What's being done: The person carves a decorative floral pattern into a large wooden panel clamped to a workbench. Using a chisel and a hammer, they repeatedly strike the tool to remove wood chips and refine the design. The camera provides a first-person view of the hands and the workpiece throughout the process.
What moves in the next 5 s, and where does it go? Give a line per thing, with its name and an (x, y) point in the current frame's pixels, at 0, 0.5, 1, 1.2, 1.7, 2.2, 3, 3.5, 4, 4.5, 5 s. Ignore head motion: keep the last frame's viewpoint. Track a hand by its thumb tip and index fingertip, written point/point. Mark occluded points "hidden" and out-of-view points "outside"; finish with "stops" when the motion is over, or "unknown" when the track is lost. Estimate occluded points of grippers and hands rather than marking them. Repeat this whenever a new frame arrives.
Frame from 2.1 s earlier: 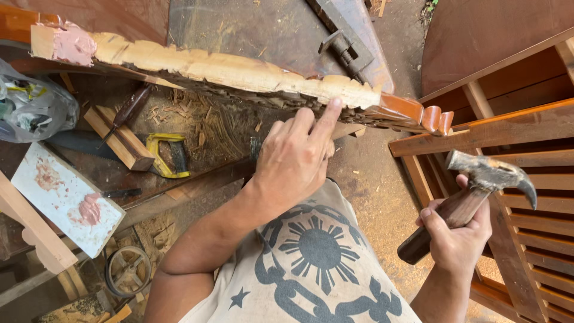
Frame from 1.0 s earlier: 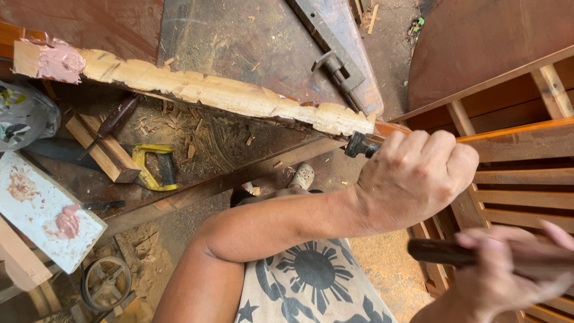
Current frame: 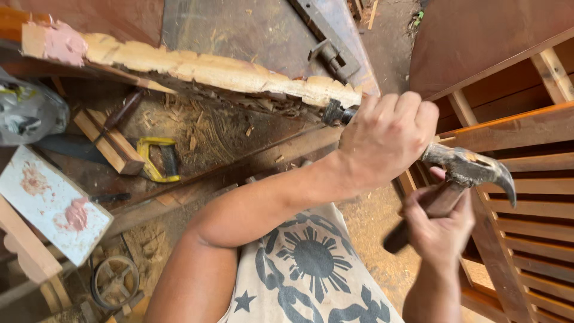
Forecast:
claw hammer with wooden handle: (448, 195) (514, 216) (513, 228) (474, 207) (484, 214) (486, 208) (469, 199) (471, 204) (464, 217) (441, 209) (426, 131)
wide chisel with battered handle: (363, 121) (366, 128) (368, 121) (364, 128) (366, 121) (359, 112) (333, 123) (292, 155) (238, 194) (266, 113) (283, 22)
left hand: (423, 116)/(414, 121) (419, 134)/(411, 136) (438, 119)/(421, 123) (432, 115)/(414, 119) (437, 121)/(417, 124) (421, 118)/(411, 119) (372, 108)/(356, 111) (320, 141)/(339, 103) (262, 201)/(264, 176) (283, 140)/(266, 86) (309, 39)/outside
right hand: (412, 195)/(434, 174) (475, 204)/(502, 192) (464, 204)/(500, 191) (435, 201)/(458, 187) (436, 200)/(471, 180) (432, 193)/(459, 182) (430, 197)/(450, 179) (435, 209)/(456, 189) (428, 221)/(447, 199) (409, 209)/(437, 188) (407, 139)/(429, 121)

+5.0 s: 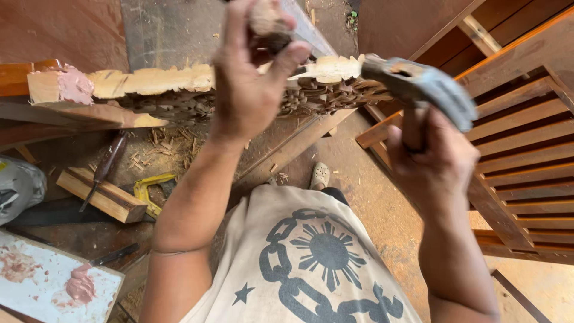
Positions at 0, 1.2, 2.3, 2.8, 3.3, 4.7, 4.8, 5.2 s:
claw hammer with wooden handle: (415, 112) (430, 97) (422, 53) (494, 63) (482, 61) (425, 186) (429, 196) (465, 211)
wide chisel with battered handle: (276, 34) (302, 37) (332, 29) (305, 27) (322, 32) (319, 165) (320, 206) (349, 263)
left hand: (303, 45)/(283, 8) (337, 49)/(327, 17) (348, 47)/(333, 14) (330, 35)/(315, 24) (341, 46)/(326, 21) (317, 160)/(309, 157) (331, 205)/(315, 192) (376, 276)/(372, 261)
right hand: (398, 124)/(417, 102) (407, 113)/(441, 67) (451, 64)/(456, 80) (465, 78)/(470, 76) (447, 75)/(449, 58) (407, 199)/(423, 170) (412, 208)/(424, 180) (439, 225)/(450, 203)

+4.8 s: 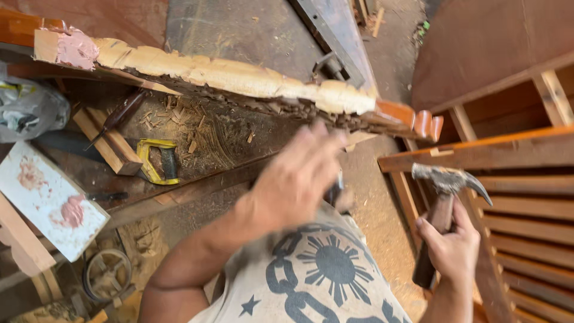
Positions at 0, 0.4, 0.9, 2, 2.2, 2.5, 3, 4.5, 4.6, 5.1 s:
claw hammer with wooden handle: (442, 211) (478, 233) (482, 260) (422, 221) (455, 230) (462, 215) (426, 206) (437, 205) (435, 206) (382, 203)
wide chisel with battered handle: (330, 190) (348, 251) (326, 183) (320, 160) (318, 152) (316, 146) (315, 149) (249, 172) (240, 173) (203, 176)
left hand: (342, 191)/(328, 175) (373, 270)/(373, 254) (369, 190)/(364, 190) (361, 162)/(351, 163) (351, 149)/(347, 151) (356, 151)/(345, 154) (357, 141)/(349, 144) (272, 157)/(265, 130) (264, 158)/(255, 132) (213, 172)/(192, 142)
right hand: (422, 219)/(441, 194) (446, 241)/(464, 222) (441, 251)/(479, 236) (404, 224)/(437, 206) (408, 218)/(446, 207) (411, 207)/(476, 184) (407, 209)/(435, 192) (406, 208)/(436, 187) (405, 209)/(430, 193) (357, 210)/(379, 189)

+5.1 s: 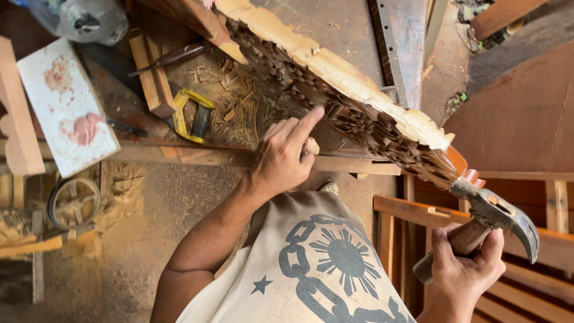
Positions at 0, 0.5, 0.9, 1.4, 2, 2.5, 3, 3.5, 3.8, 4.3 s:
claw hammer with wooden handle: (471, 231) (414, 216) (421, 191) (410, 101) (413, 98) (418, 118) (439, 141) (469, 157) (507, 137) (449, 46)
wide chisel with battered handle: (303, 146) (321, 149) (271, 87) (239, 36) outside (312, 46) outside (383, 16) (382, 21) (377, 18)
left hand: (308, 145)/(316, 109) (321, 145)/(354, 100) (294, 96)/(291, 74) (254, 62)/(253, 36) outside (333, 61)/(330, 24) (356, 15)/(344, 17) (414, 35)/(387, 27) (411, 40)/(384, 26) (399, 40)/(376, 26)
right hand: (438, 229)/(472, 218) (390, 215)/(425, 205) (398, 191)/(432, 170) (393, 118)/(419, 74) (395, 123)/(407, 97) (398, 135)/(433, 101) (407, 147)/(445, 117) (435, 155)/(475, 132) (451, 131)/(500, 93) (453, 71)/(455, 21)

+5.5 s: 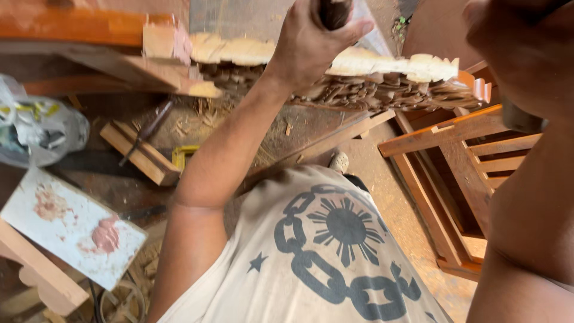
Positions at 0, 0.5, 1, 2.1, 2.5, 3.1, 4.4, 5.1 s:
claw hammer with wooden handle: (525, 54) (562, 53) (463, 91) (449, 96) (450, 95) (553, 70) hidden (447, 13)
wide chisel with battered handle: (334, 16) (324, 56) (300, 124) (313, 55) (328, 47) (350, 35) (344, 30) (341, 19)
left hand: (367, 31)/(338, 35) (358, 63)/(343, 54) (315, 107)/(317, 110) (347, 47)/(326, 68) unknown
right hand: (448, 49)/outside (494, 73)/(509, 22) (446, 104)/(466, 75) (437, 113)/(453, 81) (435, 108)/(456, 77) (492, 63)/(503, 17) (471, 41)/outside (469, 35)/outside

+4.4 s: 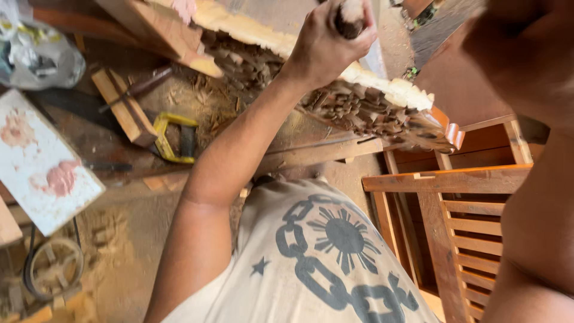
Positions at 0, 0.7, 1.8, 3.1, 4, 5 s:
claw hammer with wooden handle: hidden (442, 18) (512, 60) hidden (527, 44) (471, 38)
wide chisel with battered handle: (349, 22) (348, 11) (344, 18) (358, 33) (355, 24) (368, 35)
left hand: (377, 27)/(368, 23) (373, 24)/(360, 17) (377, 20)/(365, 25) (382, 43)/(374, 40) (385, 29)/(373, 35) (391, 45)/(386, 39)
right hand: (459, 50)/outside (458, 44)/outside (487, 79)/(480, 18) (475, 53)/(478, 18) (508, 72)/(522, 55) (495, 58)/(511, 64)

